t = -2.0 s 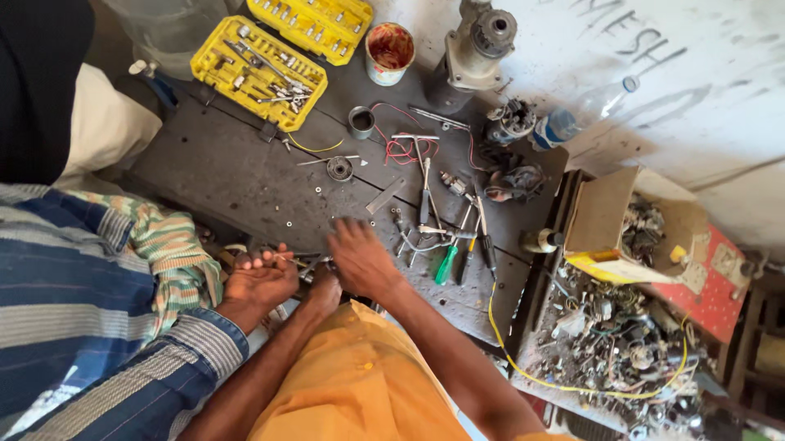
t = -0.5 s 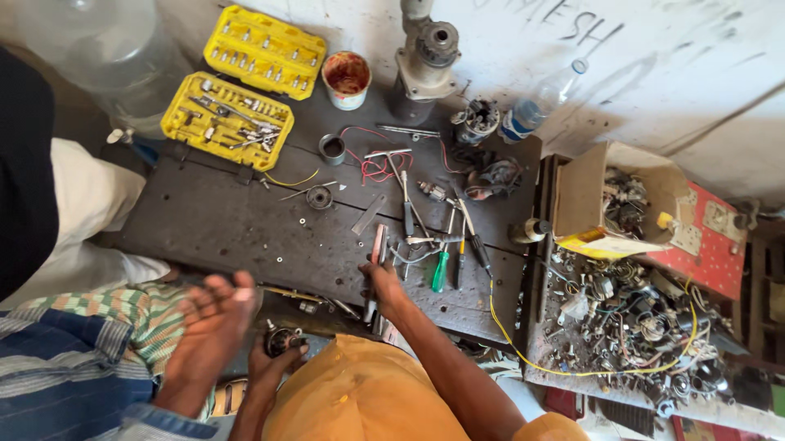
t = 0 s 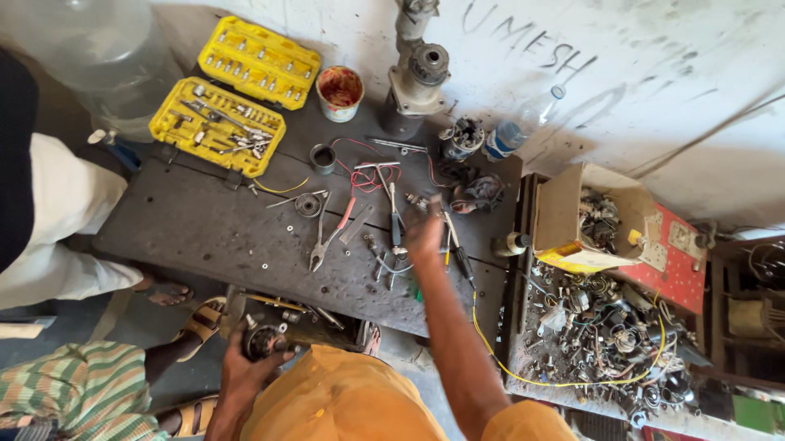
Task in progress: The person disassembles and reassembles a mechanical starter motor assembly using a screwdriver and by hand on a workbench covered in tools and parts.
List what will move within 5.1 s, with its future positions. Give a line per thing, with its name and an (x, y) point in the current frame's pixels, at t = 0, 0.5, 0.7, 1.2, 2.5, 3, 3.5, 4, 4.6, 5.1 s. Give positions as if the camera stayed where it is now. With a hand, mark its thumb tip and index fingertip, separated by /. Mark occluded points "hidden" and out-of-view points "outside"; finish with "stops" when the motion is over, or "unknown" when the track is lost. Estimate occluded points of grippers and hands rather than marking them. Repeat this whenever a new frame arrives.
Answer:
starter motor armature with end cap: (261, 341) (295, 308) (300, 306) (293, 301) (285, 302) (299, 295) (289, 298) (307, 290) (283, 287) (274, 296)
green-handled screwdriver: (418, 294) (426, 259) (433, 259) (428, 283) (429, 268) stops
left hand: (287, 355)/(259, 321) (315, 331)/(282, 281) (318, 329)/(283, 271) (322, 329)/(270, 263) (312, 319)/(257, 278) (255, 320)/(265, 255) (245, 278)/(272, 262) (252, 278)/(282, 262) (230, 274)/(270, 260) (221, 288)/(259, 274)
right hand: (430, 200)/(421, 199) (413, 273)/(441, 256) (430, 271)/(441, 265) (438, 283)/(428, 276) (361, 311)/(358, 275) (326, 325)/(328, 281) (319, 335)/(318, 282) (321, 324)/(327, 264) (404, 243)/(402, 226) (318, 316)/(327, 255)

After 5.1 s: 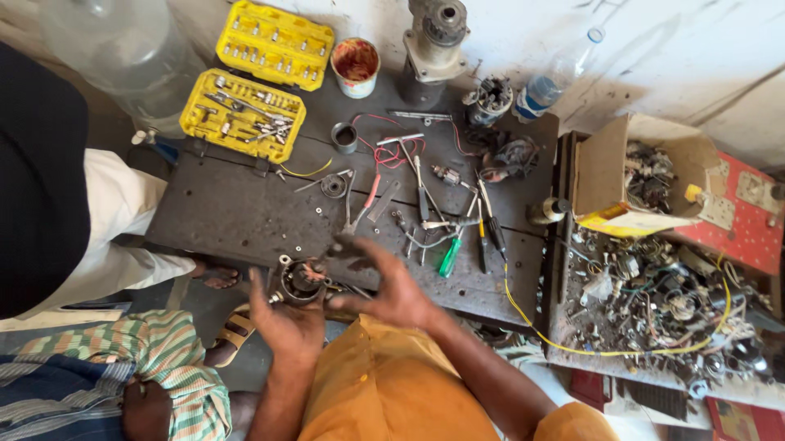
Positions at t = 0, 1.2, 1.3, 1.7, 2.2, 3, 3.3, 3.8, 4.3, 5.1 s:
starter motor armature with end cap: (303, 279) (332, 301) (336, 301) (330, 287) (337, 283) (342, 277) (352, 269) (301, 280) (214, 346) (300, 228)
cylindrical metal motor housing: (345, 136) (345, 136) (345, 136) (345, 136) (345, 136) (345, 136) (345, 136) (345, 136) (343, 125) (430, 220)
left hand: (252, 273)/(287, 258) (259, 306)/(310, 271) (261, 306)/(314, 271) (252, 280)/(315, 255) (259, 273)/(316, 248) (304, 282)/(327, 247) (299, 272)/(319, 233) (261, 282)/(287, 255) (185, 360)/(203, 321) (245, 243)/(300, 212)
right hand: (346, 298)/(351, 236) (348, 314)/(359, 305) (345, 322)/(361, 315) (363, 319)/(366, 294) (358, 321)/(375, 277) (362, 292)/(370, 230) (368, 299)/(374, 223) (384, 196)/(395, 175) (341, 144)/(344, 106) (451, 225)/(431, 198)

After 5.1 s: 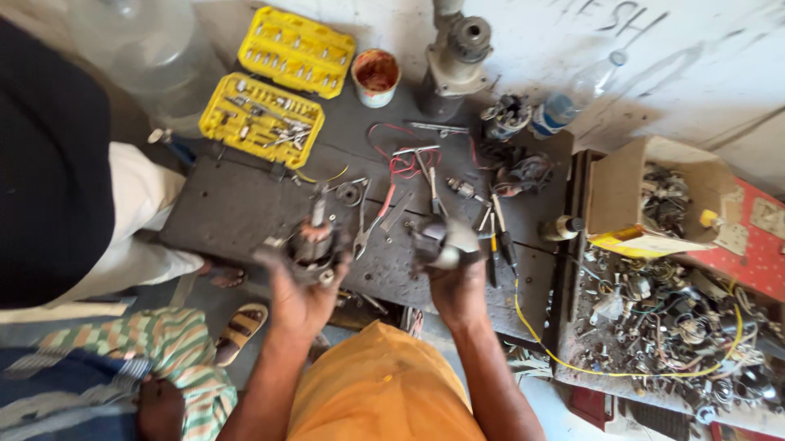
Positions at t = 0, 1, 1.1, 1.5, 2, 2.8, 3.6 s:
starter motor armature with end cap: (314, 243) (366, 224) (366, 228) (379, 264) (377, 281) (381, 282) (343, 250)
cylindrical metal motor housing: (446, 243) (464, 270) (461, 274) (396, 292) (363, 328) (340, 343) (305, 310)
left hand: (260, 255)/(314, 227) (396, 257)/(343, 210) (396, 263)/(345, 214) (406, 301)/(371, 232) (387, 315)/(375, 242) (402, 334)/(398, 249) (352, 285)/(329, 213)
right hand: (463, 248)/(442, 220) (520, 263)/(477, 237) (521, 265)/(483, 230) (424, 284)/(433, 207) (420, 318)/(425, 237) (427, 317)/(413, 248) (391, 293)/(390, 233)

